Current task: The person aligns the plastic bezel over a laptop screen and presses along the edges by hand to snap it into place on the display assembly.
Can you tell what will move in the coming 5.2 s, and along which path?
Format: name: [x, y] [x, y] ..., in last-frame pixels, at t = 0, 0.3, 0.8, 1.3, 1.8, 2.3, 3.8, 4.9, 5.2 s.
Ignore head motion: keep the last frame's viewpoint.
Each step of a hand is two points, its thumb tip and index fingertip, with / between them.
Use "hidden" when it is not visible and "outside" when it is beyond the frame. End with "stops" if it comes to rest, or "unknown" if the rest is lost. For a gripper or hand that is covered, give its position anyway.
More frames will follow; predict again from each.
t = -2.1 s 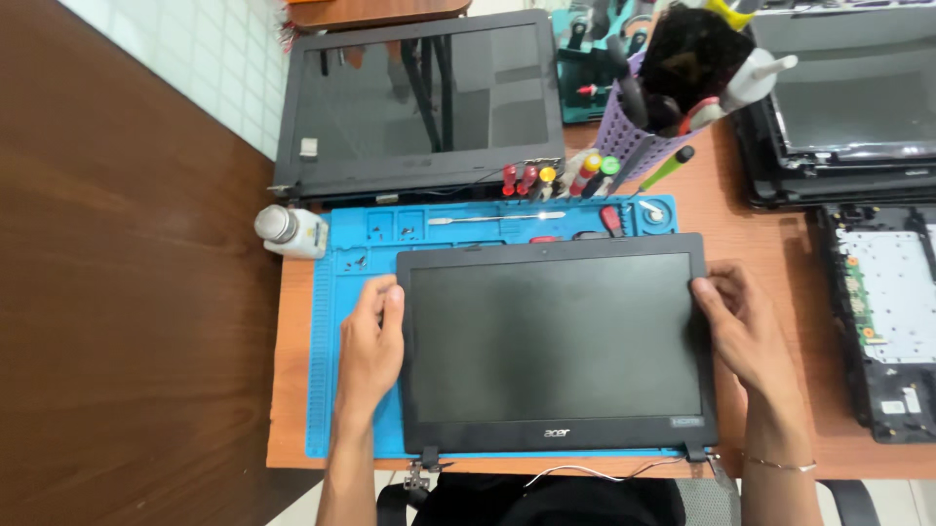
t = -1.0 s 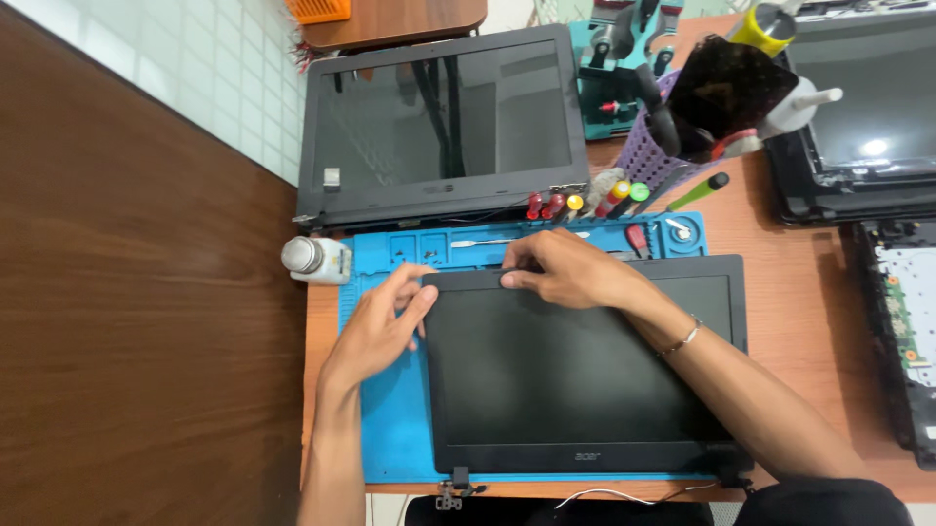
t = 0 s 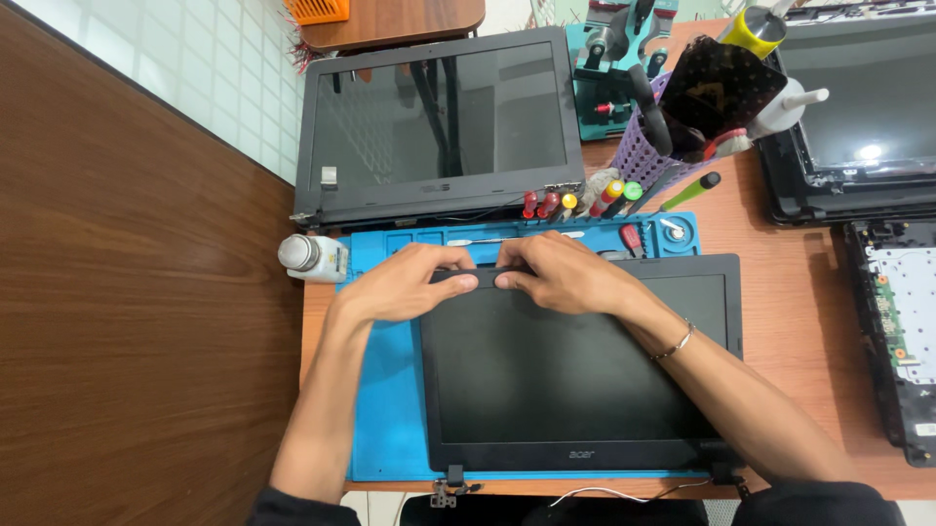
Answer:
left hand: [474, 284]/[464, 282] [478, 283]/[463, 283] [499, 284]/[477, 283] [507, 284]/[484, 284] [528, 280]/[505, 277] [538, 277]/[507, 279] [533, 273]/[513, 275] [532, 284]/[519, 270] [526, 289]/[522, 269]
right hand: [498, 283]/[510, 274] [502, 286]/[510, 272] [519, 285]/[519, 268] [518, 285]/[517, 266] [540, 267]/[544, 267] [552, 272]/[558, 270] [547, 273]/[559, 273] [549, 285]/[554, 266] [576, 288]/[559, 266]

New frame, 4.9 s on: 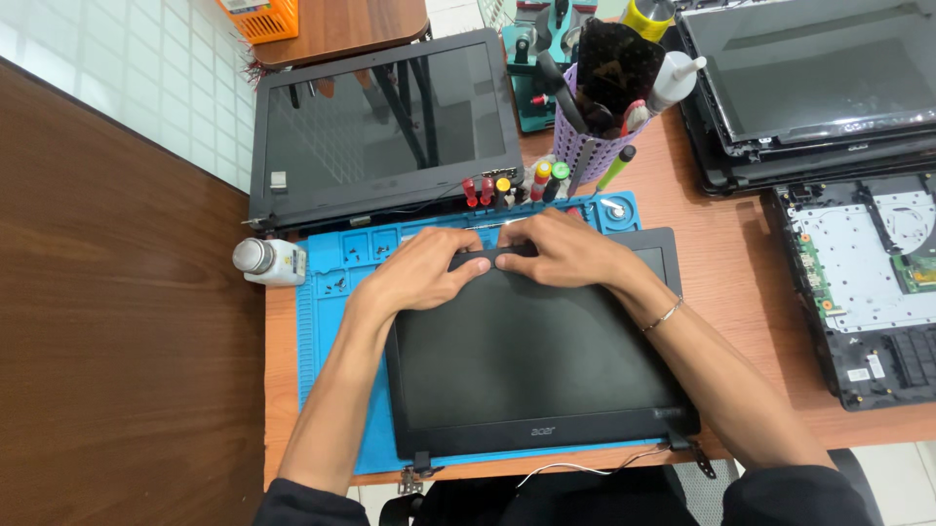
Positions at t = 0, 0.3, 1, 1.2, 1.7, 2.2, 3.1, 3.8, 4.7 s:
left hand: [486, 266]/[475, 256] [479, 271]/[476, 253] [478, 275]/[478, 256] [476, 281]/[477, 259] [479, 280]/[488, 272] [491, 296]/[492, 288] [552, 444]/[538, 407] [550, 443]/[538, 389] [551, 442]/[541, 384]
right hand: [503, 266]/[509, 250] [527, 267]/[511, 248] [558, 274]/[539, 248] [566, 278]/[552, 252] [550, 274]/[541, 255] [559, 288]/[547, 260] [642, 446]/[631, 394] [640, 442]/[625, 379] [641, 437]/[624, 361]

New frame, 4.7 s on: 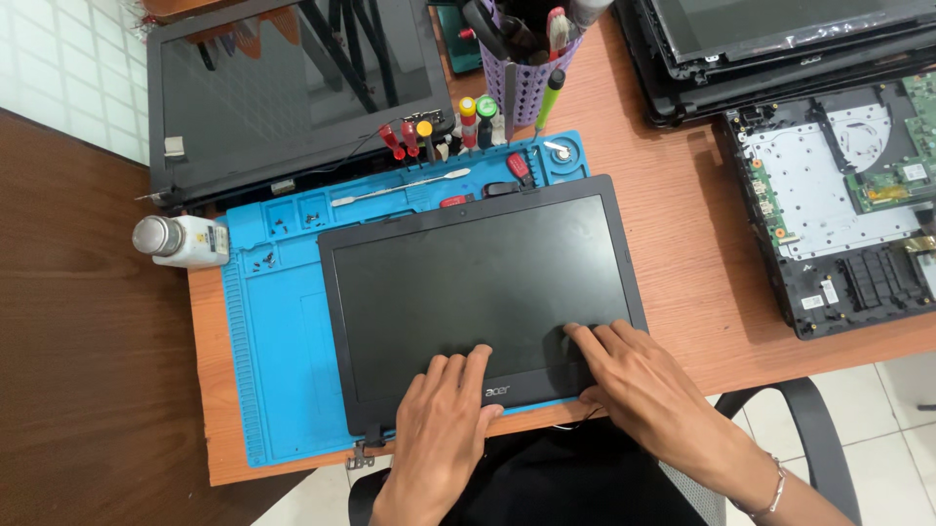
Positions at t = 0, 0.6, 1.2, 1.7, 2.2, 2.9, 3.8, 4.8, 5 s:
black and gold patterned card: outside outside outside outside outside outside outside [459, 338] [457, 338]
left hand: [497, 407]/[482, 348] [497, 406]/[484, 346] [495, 406]/[490, 345] [493, 402]/[496, 339] [494, 291]/[477, 292] outside outside [504, 341]/[498, 340] [511, 340]/[501, 338]
right hand: [588, 394]/[567, 316] [584, 395]/[570, 332] [583, 400]/[571, 311] [618, 402]/[602, 302] [605, 350]/[596, 287] [572, 95]/[583, 34] [572, 197]/[571, 148] [562, 401]/[556, 353] [560, 399]/[555, 353]

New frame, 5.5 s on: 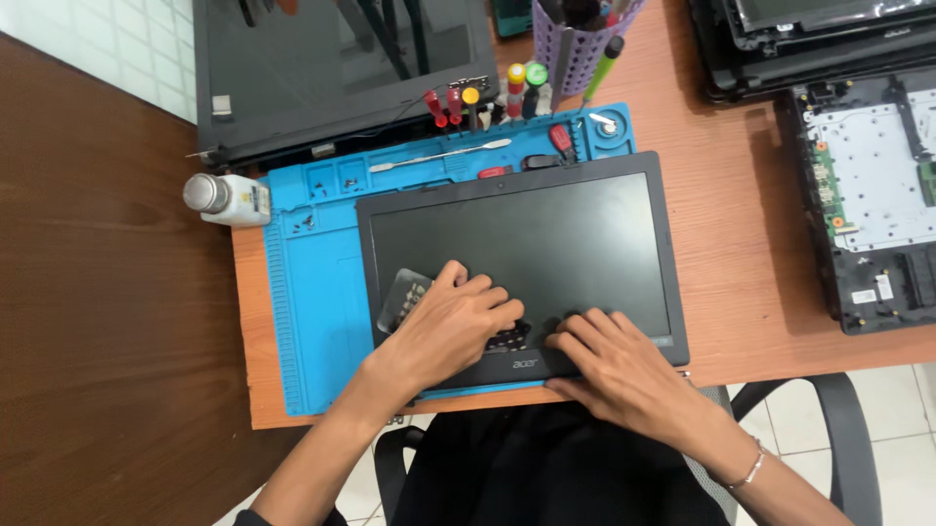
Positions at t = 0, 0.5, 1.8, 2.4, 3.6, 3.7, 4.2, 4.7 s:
Acer laptop display assembly: [519, 269] [514, 272] [515, 273] [517, 276] [527, 262] [521, 261] [524, 247] [519, 246]
black plastic Acer screen bezel: [519, 269] [514, 272] [515, 273] [517, 276] [527, 262] [521, 261] [524, 247] [519, 246]
black and gold patterned card: [450, 314] [425, 321] [427, 327] [317, 326] stops
left hand: [485, 324]/[498, 325] [477, 334]/[471, 338] [478, 319]/[468, 320] [476, 392]/[453, 344] [516, 379]/[503, 341] [517, 374]/[505, 336] [514, 362]/[498, 319] [523, 353]/[499, 324]
right hand: [552, 387]/[556, 342] [520, 388]/[523, 352] [522, 389]/[535, 353] [519, 393]/[532, 354] [544, 387]/[544, 340] [543, 379]/[543, 334] [532, 362]/[535, 319] [537, 356]/[537, 316]

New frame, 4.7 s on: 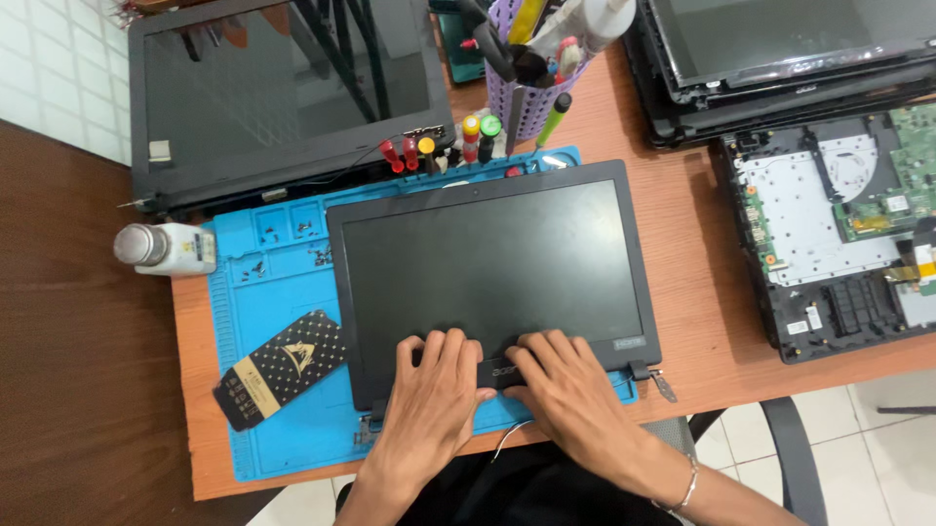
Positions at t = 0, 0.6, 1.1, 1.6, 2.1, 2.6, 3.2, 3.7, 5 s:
left hand: [497, 390]/[472, 361] [497, 388]/[476, 365] [496, 391]/[478, 366] [498, 393]/[478, 364] [470, 400]/[443, 376] [465, 403]/[439, 377] [436, 412]/[416, 378] [435, 410]/[418, 376] [408, 419]/[393, 382]
right hand: [512, 393]/[510, 353] [508, 395]/[517, 356] [505, 390]/[512, 357] [508, 395]/[516, 359] [495, 402]/[503, 365] [478, 404]/[477, 371] [471, 411]/[473, 375] [467, 409]/[466, 378] [462, 414]/[459, 381]

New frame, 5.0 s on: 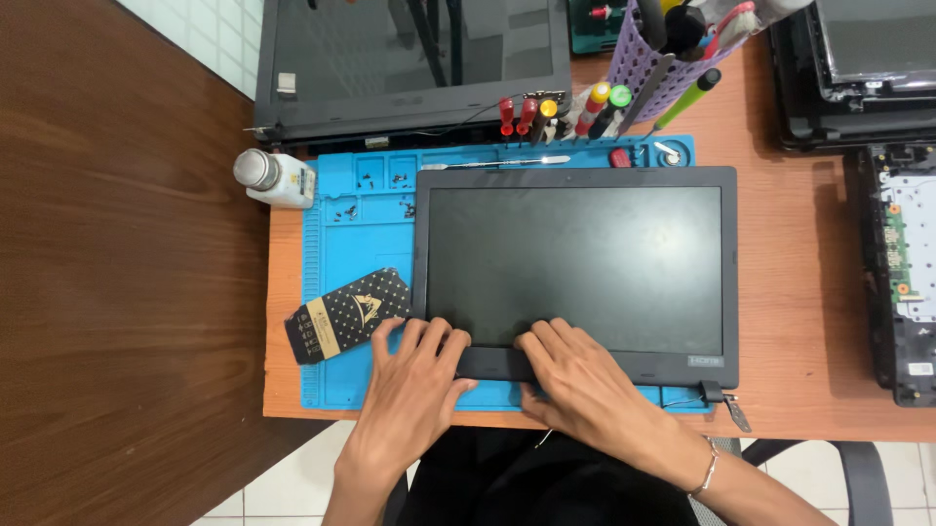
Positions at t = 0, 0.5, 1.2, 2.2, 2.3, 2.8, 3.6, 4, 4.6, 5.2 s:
left hand: [474, 382]/[465, 343] [483, 386]/[472, 345] [557, 388]/[550, 345] [571, 390]/[546, 340] [573, 387]/[548, 339] [530, 356]/[506, 315] [426, 245]/[403, 252] [429, 236]/[406, 259] [431, 228]/[409, 253] [428, 242]/[409, 249]
right hand: [528, 387]/[531, 354] [572, 396]/[577, 354] [592, 390]/[607, 355] [764, 289]/[781, 265] [756, 265]/[760, 260] [732, 241]/[730, 259] [718, 246]/[745, 270] [714, 237]/[739, 274] [713, 242]/[727, 274] [725, 237]/[736, 270]

